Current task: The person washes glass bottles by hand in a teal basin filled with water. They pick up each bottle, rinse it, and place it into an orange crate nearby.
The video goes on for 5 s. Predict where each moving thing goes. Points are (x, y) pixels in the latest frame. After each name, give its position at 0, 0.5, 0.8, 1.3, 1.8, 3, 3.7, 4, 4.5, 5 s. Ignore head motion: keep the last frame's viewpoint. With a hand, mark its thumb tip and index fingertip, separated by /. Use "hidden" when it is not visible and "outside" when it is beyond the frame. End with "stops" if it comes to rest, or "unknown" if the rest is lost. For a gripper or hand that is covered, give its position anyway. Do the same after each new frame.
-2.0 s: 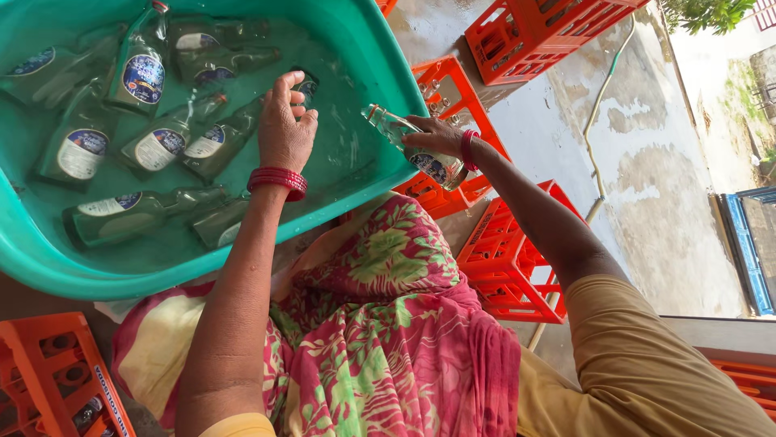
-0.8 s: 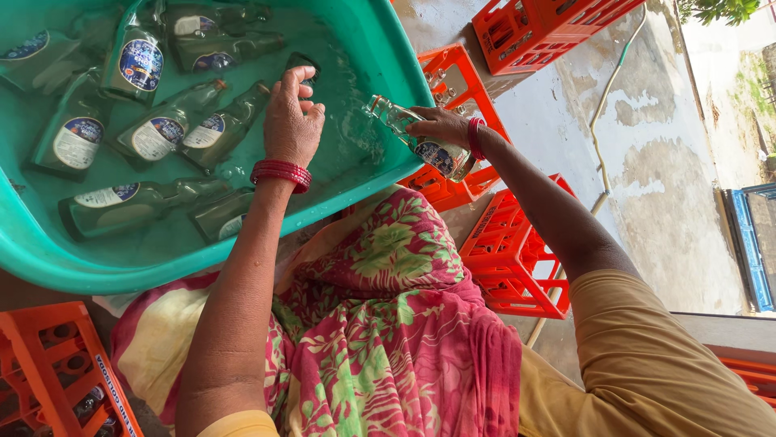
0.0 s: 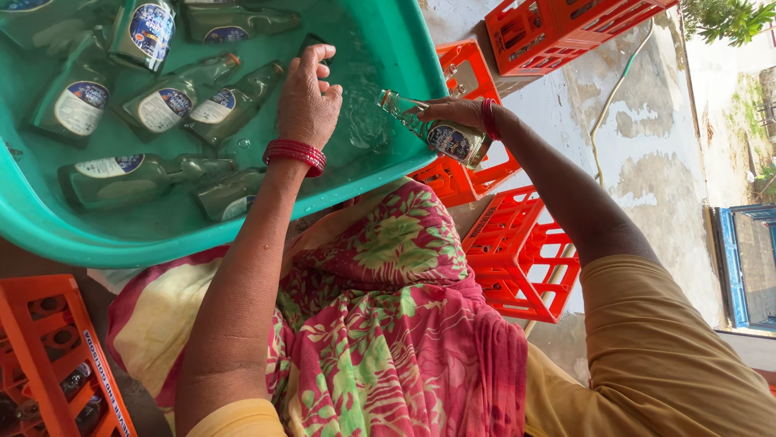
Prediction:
clear glass soda bottle with blue label: (436, 130) (424, 120) (369, 110) (331, 140) (191, 126) hidden hidden hidden hidden hidden
clear glass soda bottle with blue label: (310, 53) (310, 53) (310, 53) (310, 53) (310, 53) (310, 53) (299, 113) (299, 127) (277, 123) (282, 119)
left hand: (337, 89)/(330, 52) (350, 103)/(345, 124) (335, 86)/(337, 82) (235, 134)/(244, 103) outside/(37, 128) outside outside (269, 114)/(231, 93) (256, 131)/(246, 109) (271, 127)/(250, 107)
right hand: (419, 115)/(407, 112) (413, 135)/(415, 105) (367, 134)/(365, 55) (455, 94)/(422, 23) (362, 132)/(337, 109) (359, 156)/(351, 141) (310, 134)/(289, 88) (301, 160)/(287, 105) (266, 153)/(277, 116) (279, 156)/(273, 129)

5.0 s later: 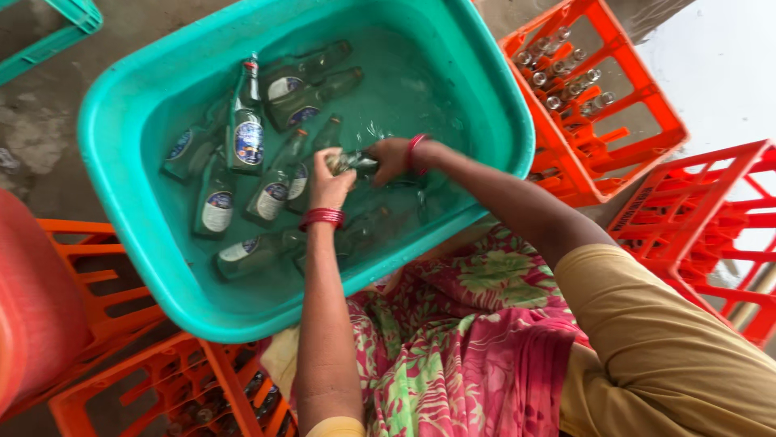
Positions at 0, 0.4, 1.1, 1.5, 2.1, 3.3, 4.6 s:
clear glass soda bottle with blue label: (360, 163) (370, 171) (370, 182) (360, 189) (379, 151) (418, 95) (417, 100)
left hand: (358, 166)/(341, 151) (373, 188)/(359, 162) (373, 207)/(350, 185) (361, 209)/(348, 186) (351, 152)/(336, 134) (365, 137)/(325, 101) (371, 135)/(353, 97)
right hand: (369, 189)/(362, 164) (383, 191)/(366, 165) (368, 197)/(347, 173) (375, 199)/(356, 172) (413, 156)/(399, 120) (491, 44)/(483, 26) (481, 46)/(466, 60)

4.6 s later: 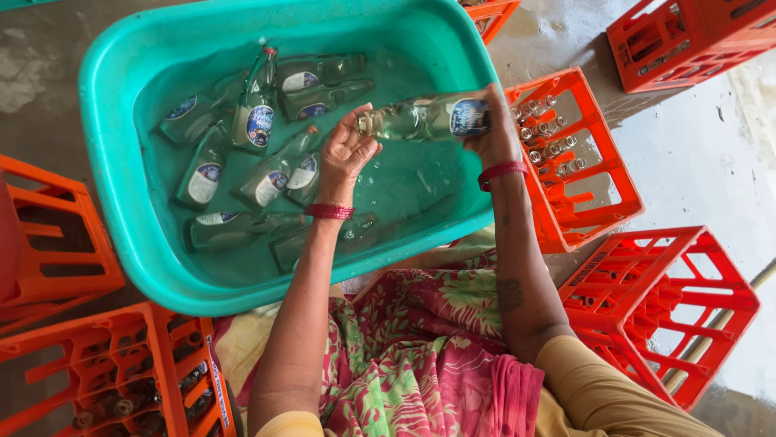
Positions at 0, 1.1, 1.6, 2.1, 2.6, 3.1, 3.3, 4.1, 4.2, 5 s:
clear glass soda bottle with blue label: (430, 119) (394, 110) (402, 103) (408, 104) (415, 103) (418, 104) (420, 105) (377, 140) (370, 138) outside
left hand: (377, 144)/(367, 105) (314, 123)/(325, 110) (317, 122)/(328, 122) (324, 125)/(330, 119) (331, 127)/(340, 117) (339, 128)/(346, 119) (341, 130)/(351, 120) (308, 116)/(327, 113) (293, 111)/(303, 99) outside
right hand: (490, 89)/(472, 99) (469, 95)/(443, 96) (476, 100)/(454, 82) (484, 103)/(467, 80) (492, 110)/(480, 75) (496, 111)/(485, 74) (494, 112)/(487, 73) (436, 172)/(428, 111) (433, 166)/(424, 107) (375, 174)/(367, 160)

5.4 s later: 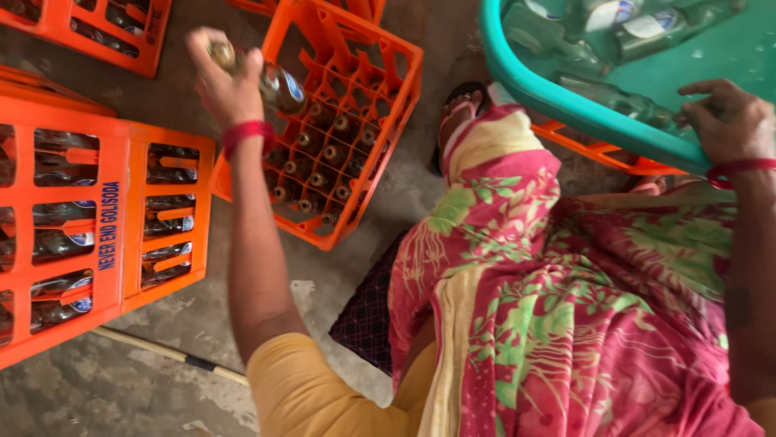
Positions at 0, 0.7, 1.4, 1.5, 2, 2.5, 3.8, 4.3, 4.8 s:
clear glass soda bottle with blue label: (264, 80) (279, 138) (261, 176) stops
clear glass soda bottle with blue label: (669, 25) (669, 25) (697, 68) (719, 76) (696, 32) (689, 37) (684, 65) (690, 53) (683, 77)
left hand: (252, 53)/(221, 39) (284, 123)/(261, 117) (561, 12)/(574, 9) (673, 74)/(697, 41) (697, 32)/outside (700, 39)/(683, 18) (668, 62)/(660, 39) (685, 57)/(663, 45) (667, 57)/(650, 46)
right hand: (690, 109)/(689, 101) (684, 118)/(696, 84) (689, 103)/(695, 67) (707, 98)/(709, 79) (640, 74)/(681, 14) (655, 78)/(676, 45) (652, 100)/(650, 67) (657, 82)/(653, 55) (642, 111)/(646, 79)

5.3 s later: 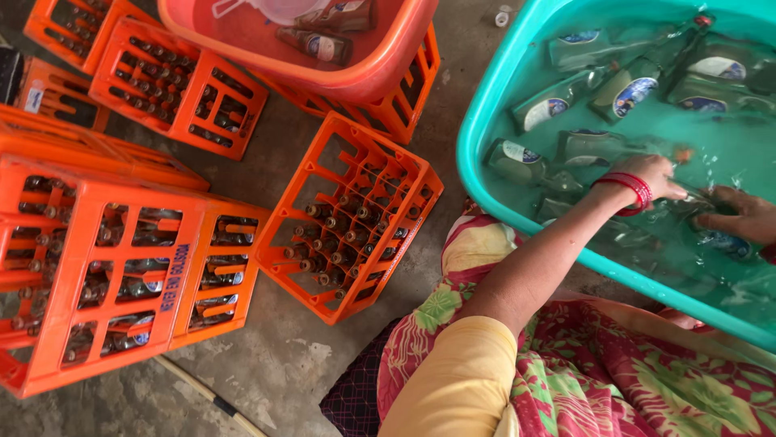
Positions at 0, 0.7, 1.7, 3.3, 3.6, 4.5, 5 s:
clear glass soda bottle with blue label: (709, 218) outside outside outside outside outside (751, 149)
left hand: (692, 197)/(667, 183) (750, 111)/(747, 71) (711, 192)/(719, 134) (762, 193)/(766, 154) (722, 201)/(729, 160) (754, 173)/(772, 134) (647, 95)/(662, 99)
right hand: (678, 221)/(685, 193) (770, 218)/outside outside outside outside outside outside

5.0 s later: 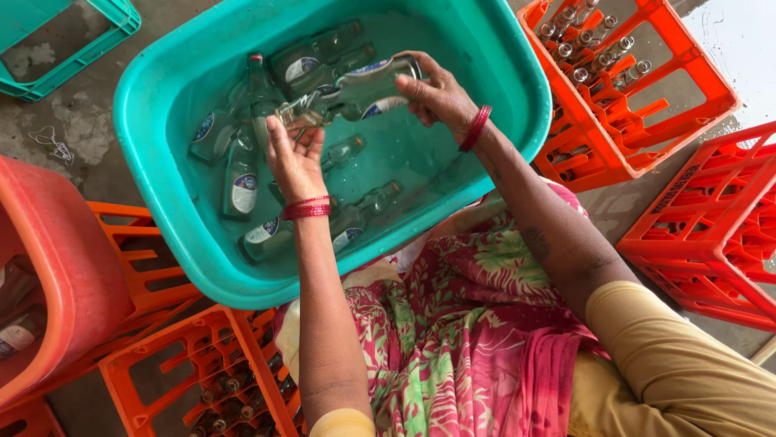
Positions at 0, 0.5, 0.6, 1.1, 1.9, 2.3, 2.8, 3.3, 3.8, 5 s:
clear glass soda bottle with blue label: (354, 95) (363, 84) (363, 84) (366, 79) (396, 74) (380, 69) (388, 70) (386, 75) (386, 77) (398, 83)
left hand: (270, 124)/(286, 112) (282, 124)/(280, 105) (282, 124)/(280, 105) (286, 121)/(279, 104) (336, 98)/(326, 79) (311, 86)/(308, 71) (303, 119)/(296, 86) (299, 134)/(293, 98) (306, 137)/(295, 97) (325, 129)/(319, 100)
right hand: (400, 83)/(395, 63) (421, 60)/(408, 46) (422, 59)/(410, 44) (430, 54)/(415, 38) (442, 34)/(419, 46) (423, 44)/(409, 45) (431, 48)/(427, 21) (429, 44)/(425, 26) (432, 43)/(428, 24) (418, 71)/(429, 23)

